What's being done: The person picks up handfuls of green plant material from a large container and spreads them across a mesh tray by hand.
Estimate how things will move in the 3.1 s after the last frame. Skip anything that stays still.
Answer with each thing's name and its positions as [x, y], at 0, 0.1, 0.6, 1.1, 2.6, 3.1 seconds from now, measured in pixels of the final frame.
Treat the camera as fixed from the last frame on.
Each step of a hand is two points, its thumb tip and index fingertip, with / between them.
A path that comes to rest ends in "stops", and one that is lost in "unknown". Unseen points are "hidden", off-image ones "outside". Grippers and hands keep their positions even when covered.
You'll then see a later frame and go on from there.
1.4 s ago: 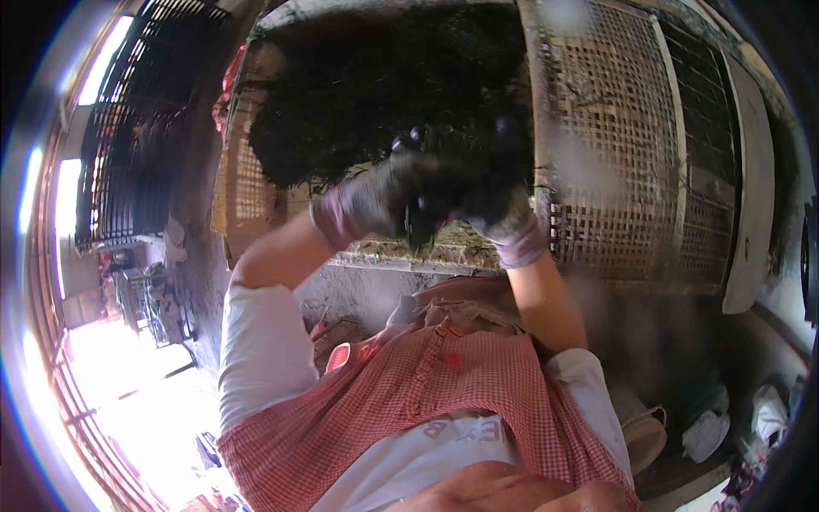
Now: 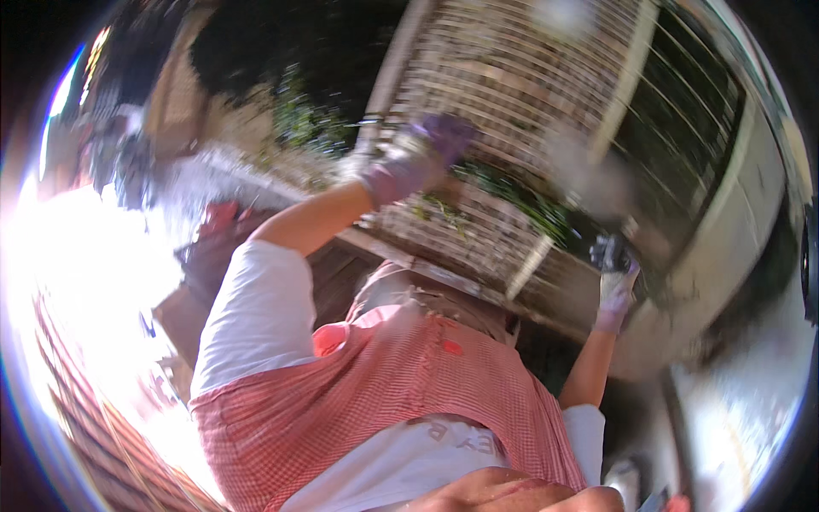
bundle of green seaweed strands: [518, 198] [503, 186] [542, 204] [545, 214] [580, 237] [589, 242]
left hand: [456, 171]/[469, 142] [433, 174]/[447, 143] [349, 120]/[337, 96] [442, 157]/[457, 94] [541, 251]/[566, 233] [559, 268]/[580, 240]
right hand: [610, 245]/[608, 241] [590, 236]/[592, 240] [623, 248]/[618, 241] [589, 249]/[588, 236] [628, 288]/[637, 269] [618, 280]/[630, 262]

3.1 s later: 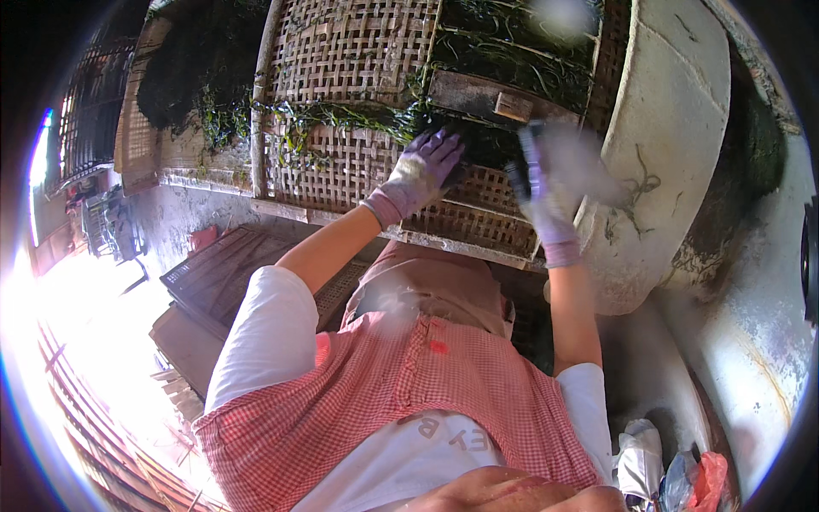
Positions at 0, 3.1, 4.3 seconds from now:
bundle of green seaweed strands: [471, 138] [502, 137] [477, 98]
wooden press block with handle: [499, 102] [522, 102] [463, 138]
left hand: [455, 179]/[464, 141] [474, 141]/[477, 105] [406, 189]/[404, 162]
right hand: [530, 172]/[525, 140] [491, 138]/[488, 112] [501, 157]/[496, 118]

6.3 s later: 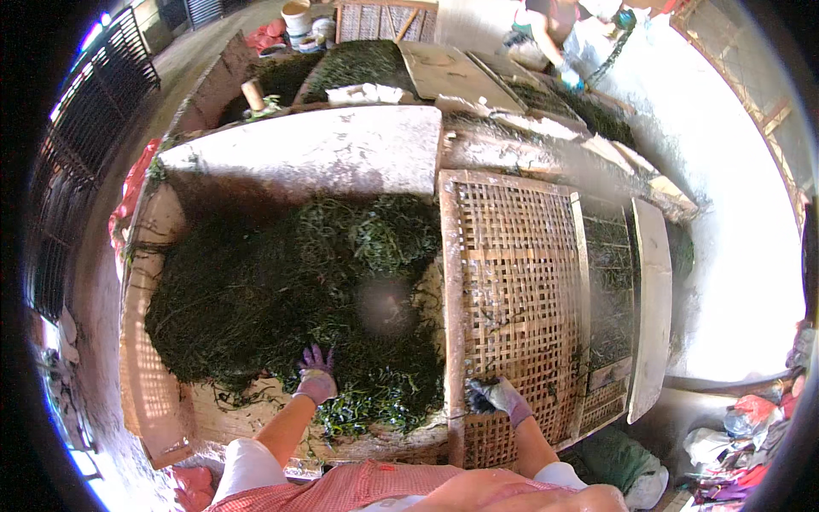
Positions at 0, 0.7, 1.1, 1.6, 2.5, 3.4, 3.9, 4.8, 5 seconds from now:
bundle of green seaweed strands: [365, 390] [365, 390] [365, 390] [349, 372] outside [425, 414] [407, 396] [387, 378] [379, 420]
left hand: [337, 386]/[333, 349] [322, 385]/[324, 346] [324, 368]/[323, 334] [323, 360]/[335, 350] [310, 451]/[292, 427] [411, 431]/[393, 361] [397, 395]/[408, 392] [373, 389]/[372, 378] [300, 410]/[303, 389]
right hand: [496, 376]/[480, 378] [454, 384]/[448, 378] [354, 365]/[336, 328] [369, 371]/[359, 342] [379, 456]/[374, 394] [420, 370]/[410, 291] [424, 388]/[423, 355] [384, 362]/[380, 345] [371, 411]/[359, 373]

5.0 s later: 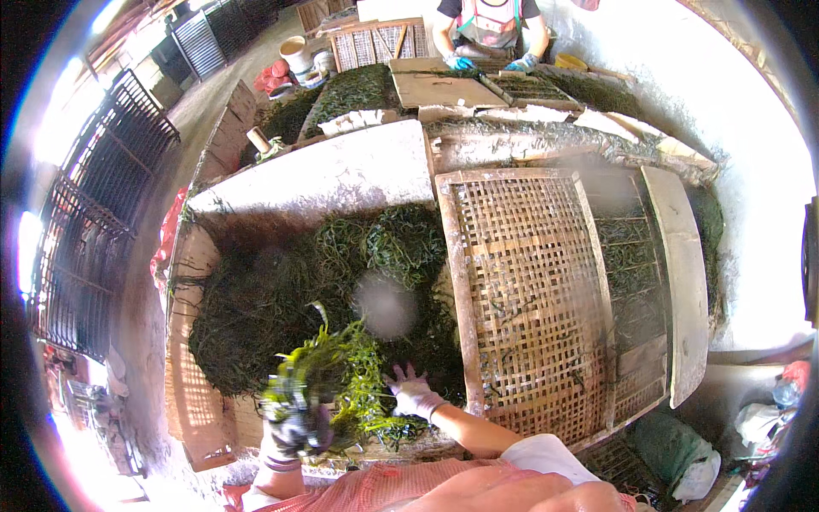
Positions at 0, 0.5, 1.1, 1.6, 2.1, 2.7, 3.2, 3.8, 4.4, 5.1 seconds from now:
bundle of green seaweed strands: [326, 381] [311, 425] [276, 425] [366, 437] [280, 484] [206, 411] outside [567, 466] [636, 378] [590, 398]
left hand: [297, 392]/[303, 377] [244, 408]/[264, 400] [280, 398]/[298, 366] [366, 446]/[375, 407] [238, 397]/[267, 389] unknown
right hand: [396, 411]/[383, 376] [400, 396]/[386, 376] [283, 418]/[218, 383] [363, 378]/[343, 367] [393, 390]/[394, 367] [370, 432]/[367, 423] [382, 479]/[329, 447] [630, 411]/[617, 395] [679, 359]/[672, 356] [626, 369]/[618, 371]

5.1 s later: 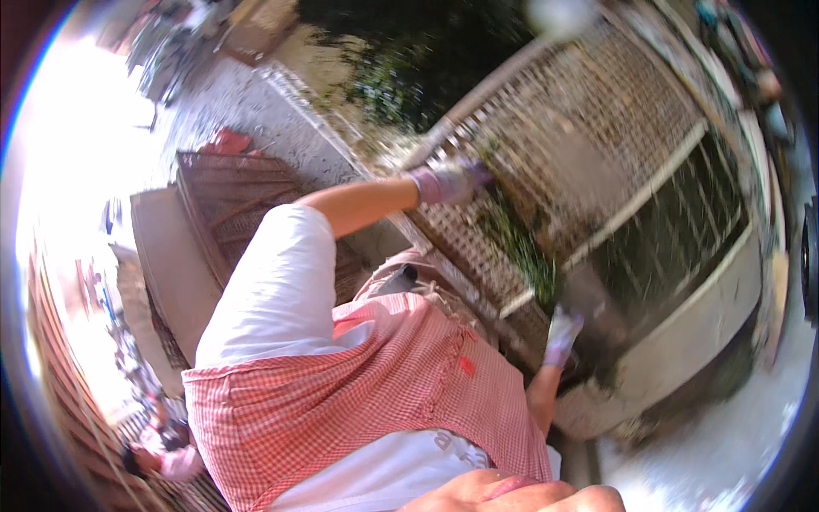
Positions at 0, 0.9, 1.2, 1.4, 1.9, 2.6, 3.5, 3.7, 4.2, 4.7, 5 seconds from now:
bundle of green seaweed strands: [525, 253] [535, 289] [544, 281] [558, 297] [564, 313] [551, 310] [573, 325] [571, 327] [562, 305] [548, 290] [547, 294]
left hand: [470, 182]/[489, 163] [408, 97]/[412, 95] [426, 105]/[433, 84] [575, 283]/[594, 267] [531, 313]/[556, 299] [513, 315]/[534, 309] [544, 331]/[570, 319] [547, 342]/[570, 330] [564, 355]/[579, 344] [555, 364]/[559, 355] [554, 366]/[558, 358]
right hand: [572, 305]/[565, 300] [567, 317]/[564, 311] [564, 302]/[560, 299] [574, 343]/[577, 335] [582, 352]/[599, 346] [560, 344]/[570, 331] [599, 349]/[607, 345] [590, 362]/[615, 347] [586, 362]/[612, 340] [551, 321]/[563, 299] [568, 333]/[596, 332]

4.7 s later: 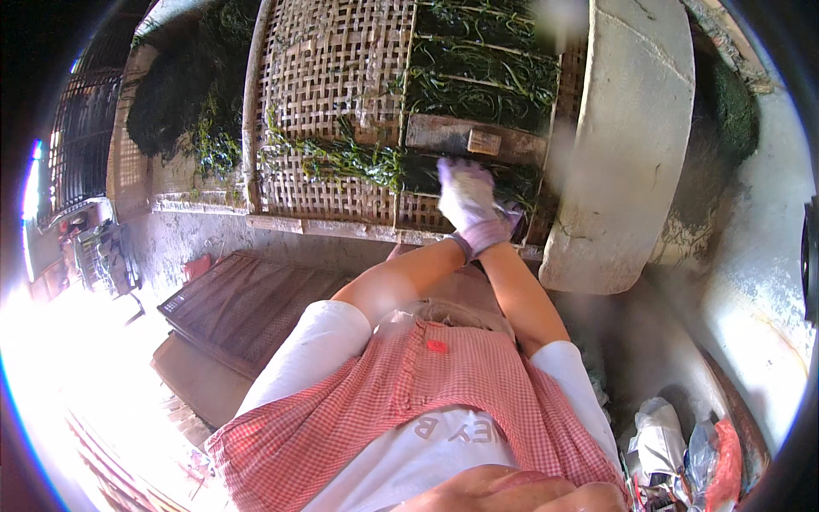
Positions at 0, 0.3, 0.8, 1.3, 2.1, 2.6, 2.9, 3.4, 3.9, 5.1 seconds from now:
bundle of green seaweed strands: [429, 170] [431, 174] [440, 172] [438, 174] [434, 174] [464, 176] [467, 173] [468, 167] [487, 173] hidden
wooden press block with handle: [476, 138] [476, 138] [476, 138] [476, 138] [476, 138] [476, 138] [476, 138] [484, 136] [493, 145] [454, 156]
left hand: [509, 233]/[510, 221] [510, 235]/[512, 224] [486, 236]/[489, 204] [441, 211]/[446, 176] [457, 190]/[457, 186] [482, 227]/[481, 208] [442, 232]/[429, 192] [448, 178]/[432, 141] [462, 165]/[470, 133] [378, 216]/[349, 182]
right hand: [455, 194]/[447, 166] [480, 192]/[511, 167] [498, 226]/[511, 204] [515, 208]/[526, 182] [436, 177]/[433, 144] [507, 188]/[500, 166] [437, 168]/[428, 157] [478, 181]/[475, 157] [476, 204]/[478, 173] [478, 178]/[476, 153]

